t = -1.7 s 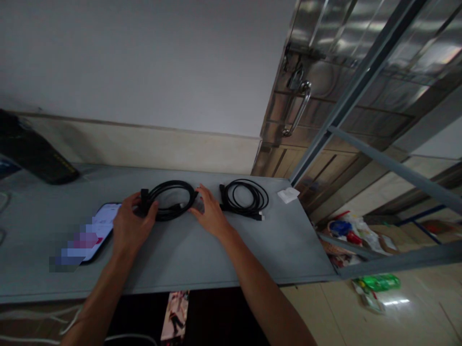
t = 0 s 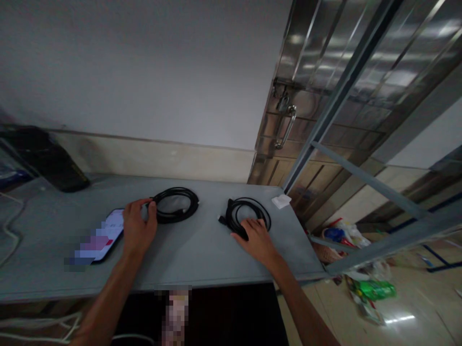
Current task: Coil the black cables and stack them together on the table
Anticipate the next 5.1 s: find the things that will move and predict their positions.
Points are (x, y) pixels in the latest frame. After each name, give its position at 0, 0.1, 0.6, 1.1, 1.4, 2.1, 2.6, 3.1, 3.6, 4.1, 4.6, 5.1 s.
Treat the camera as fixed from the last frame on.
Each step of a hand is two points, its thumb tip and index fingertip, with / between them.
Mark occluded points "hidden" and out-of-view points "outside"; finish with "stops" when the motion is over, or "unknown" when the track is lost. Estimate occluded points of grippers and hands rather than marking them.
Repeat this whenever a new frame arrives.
black cable: (246, 217) (246, 218) (247, 216) (247, 216) (247, 216) (256, 212) (297, 176) (264, 214) (237, 236) (235, 232) (228, 237) (264, 231)
thin black cable: hidden hidden hidden hidden hidden hidden (254, 223) (254, 223) (254, 223) (254, 223) (243, 215) (236, 215)
left hand: (155, 204)/(154, 201) (155, 204)/(153, 201) (154, 204)/(155, 201) (154, 204)/(157, 202) (149, 204)/(151, 203) (159, 205)/(159, 203) (204, 234)/(204, 222) (226, 235)/(225, 229) (223, 226)/(220, 225) (215, 219)/(212, 217) (201, 211)/(201, 209) (214, 217)/(209, 219)
right hand: (233, 234)/(239, 227) (233, 236)/(238, 230) (234, 234)/(241, 232) (235, 234)/(242, 233) (235, 233)/(239, 232) (248, 226)/(247, 231) (302, 183)/(288, 193) (276, 209)/(265, 213) (229, 250)/(226, 244) (227, 254)/(229, 248) (218, 278)/(228, 266) (267, 238)/(266, 263)

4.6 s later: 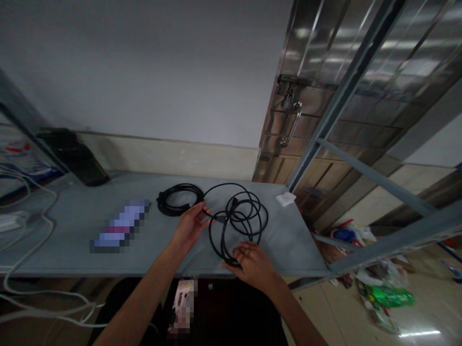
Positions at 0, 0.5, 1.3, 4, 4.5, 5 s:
black cable: (231, 231) (265, 225) (375, 199) (253, 248) (211, 255) (209, 248)
left hand: (205, 205)/(206, 203) (217, 211)/(213, 213) (230, 201)/(226, 205) (110, 218)/(127, 216) (188, 233)/(201, 228) (192, 233)/(205, 227)
right hand: (221, 268)/(230, 258) (266, 231)/(266, 256) (414, 207)/(368, 249) unknown

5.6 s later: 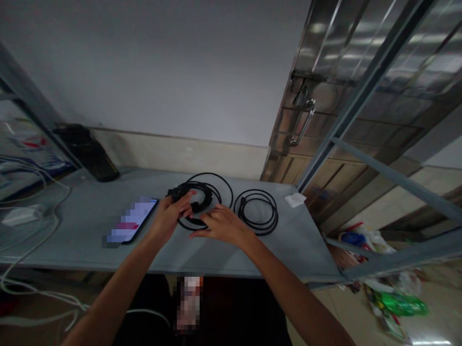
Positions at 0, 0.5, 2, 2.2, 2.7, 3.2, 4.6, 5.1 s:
black cable: (204, 200) (197, 191) (198, 199) (195, 198) hidden hidden hidden hidden
left hand: (195, 193)/(194, 200) (185, 190)/(182, 188) (183, 202)/(180, 190) (184, 201)/(178, 188) (184, 199)/(179, 188) (183, 196)/(180, 187) (168, 188)/(169, 186) (185, 201)/(184, 199)
right hand: (189, 239)/(201, 221) (189, 216)/(198, 207) (186, 228)/(194, 206) (186, 213)/(198, 193) (207, 197)/(207, 188) (207, 196)/(206, 188) (244, 227)/(245, 227) (245, 224)/(248, 225)

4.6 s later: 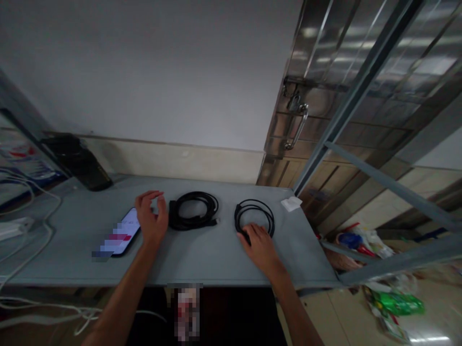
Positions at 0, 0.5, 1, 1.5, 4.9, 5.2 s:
thin black cable: (254, 219) (257, 219) (256, 226) (257, 237) (276, 259) (226, 252)
left hand: (162, 197)/(163, 195) (179, 211)/(178, 208) (237, 261)/(243, 247) (235, 258)/(240, 243) (179, 243)/(181, 231) (206, 246)/(210, 236)
right hand: (240, 234)/(242, 234) (242, 231)/(245, 231) (245, 238)/(243, 241) (241, 251)/(242, 253) (426, 306)/(390, 318) (253, 266)/(244, 253)

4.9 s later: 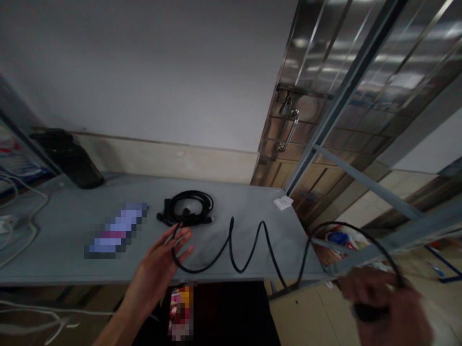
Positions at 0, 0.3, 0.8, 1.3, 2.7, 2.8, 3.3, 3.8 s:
thick coil of black cables: (188, 209) (188, 209) (188, 209) (188, 209) (188, 208) (187, 208) (191, 210) (206, 214)
thin black cable: (267, 250) (221, 247) (216, 241) (189, 194) (188, 204) hidden hidden hidden
left hand: (175, 238)/(177, 226) (201, 241)/(205, 233) (209, 235)/(211, 236) (179, 201)/(176, 200) (177, 208)/(171, 195) (177, 208)/(171, 195) (181, 204)/(177, 198) (179, 202)/(180, 198)
right hand: (391, 282)/(364, 297) (247, 258)/(237, 247) (199, 276)/(206, 259) (194, 215)/(196, 210) (187, 237)/(194, 208) (186, 237)/(195, 206) (199, 206)/(205, 197) (233, 189)/(230, 193)

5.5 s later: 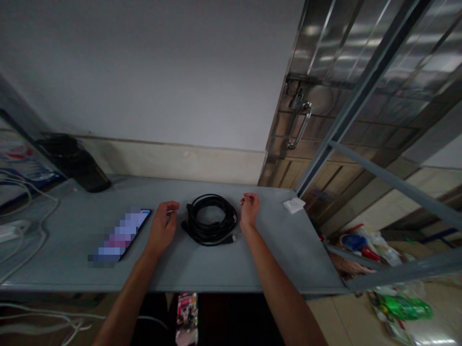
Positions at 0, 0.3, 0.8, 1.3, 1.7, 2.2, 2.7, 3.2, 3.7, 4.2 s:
thick coil of black cables: (211, 219) (211, 219) (211, 219) (211, 219) (209, 216) (222, 206) (232, 200) (232, 202) stops
thin black cable: hidden hidden hidden hidden hidden hidden hidden (239, 191) (255, 179) (283, 137)
left hand: (175, 211)/(178, 206) (176, 210)/(179, 206) (177, 210)/(179, 206) (177, 209)/(179, 206) (177, 209)/(179, 206) (177, 209)/(179, 206) (178, 210)/(179, 206) (178, 211)/(179, 207) (179, 209)/(180, 207) (202, 230)/(202, 219)
right hand: (246, 190)/(244, 195) (246, 190)/(244, 195) (245, 194)/(243, 195) (234, 197)/(233, 196) (189, 258)/(199, 225) (208, 226)/(213, 217) (213, 213)/(221, 209) (224, 197)/(225, 205) (265, 172)/(255, 185) (348, 103)/(297, 156)

